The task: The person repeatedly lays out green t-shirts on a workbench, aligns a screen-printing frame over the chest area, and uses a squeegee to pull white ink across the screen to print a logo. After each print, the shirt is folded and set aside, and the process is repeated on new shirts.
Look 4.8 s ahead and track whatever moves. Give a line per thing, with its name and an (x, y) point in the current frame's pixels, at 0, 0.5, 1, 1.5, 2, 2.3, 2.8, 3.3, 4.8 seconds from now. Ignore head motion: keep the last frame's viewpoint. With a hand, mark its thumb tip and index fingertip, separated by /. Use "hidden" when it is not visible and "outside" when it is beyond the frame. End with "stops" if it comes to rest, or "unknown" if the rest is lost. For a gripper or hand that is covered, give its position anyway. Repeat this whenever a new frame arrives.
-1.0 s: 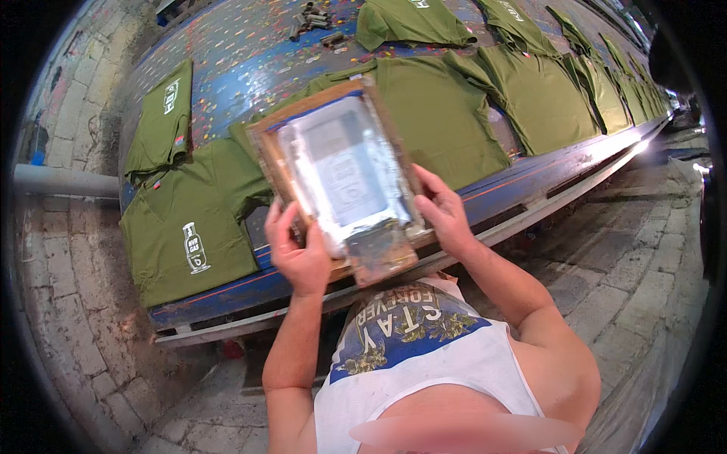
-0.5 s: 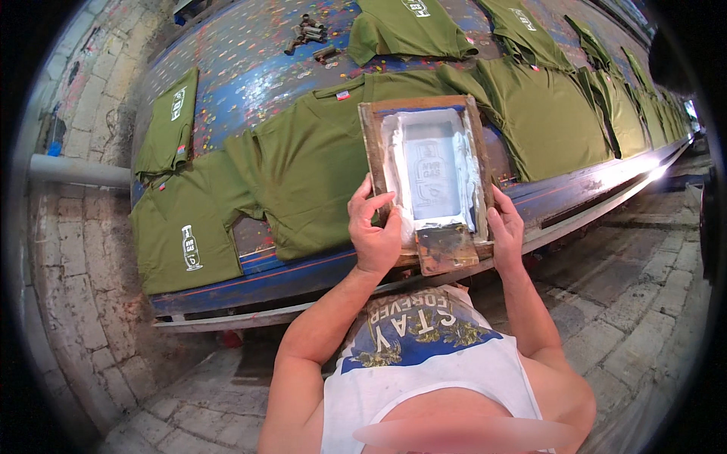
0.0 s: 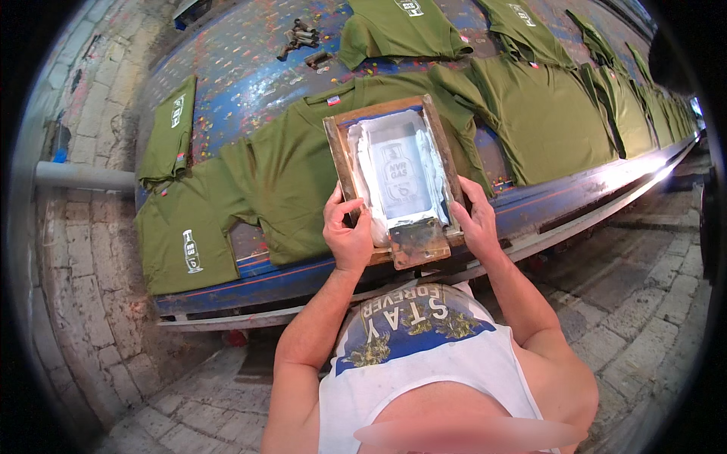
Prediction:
flat brown squeegee: (419, 243) (417, 242) (417, 242) (413, 238) (417, 231) (410, 225) (383, 138) (397, 196) (389, 159)
left hand: (366, 210)/(360, 201) (366, 210)/(360, 204) (364, 210)/(358, 206) (361, 203)/(355, 195) (358, 188)/(343, 167) (360, 190)/(343, 167) (354, 196)/(334, 176) (352, 196)/(335, 179) (355, 198)/(341, 181)
right hand: (453, 205)/(457, 178) (451, 206)/(454, 176) (450, 204)/(453, 175) (430, 255)/(416, 237) (443, 235)/(421, 223) (435, 238)/(413, 222) (405, 143)/(383, 132) (421, 206)/(397, 195) (411, 166)/(390, 154)

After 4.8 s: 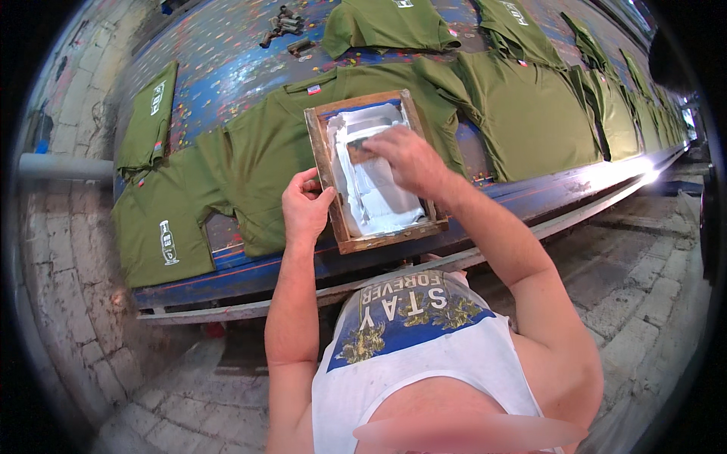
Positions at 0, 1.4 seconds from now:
flat brown squeegee: (368, 150) (384, 213)
right hand: (390, 158)/(369, 145) (408, 222)/(384, 210)

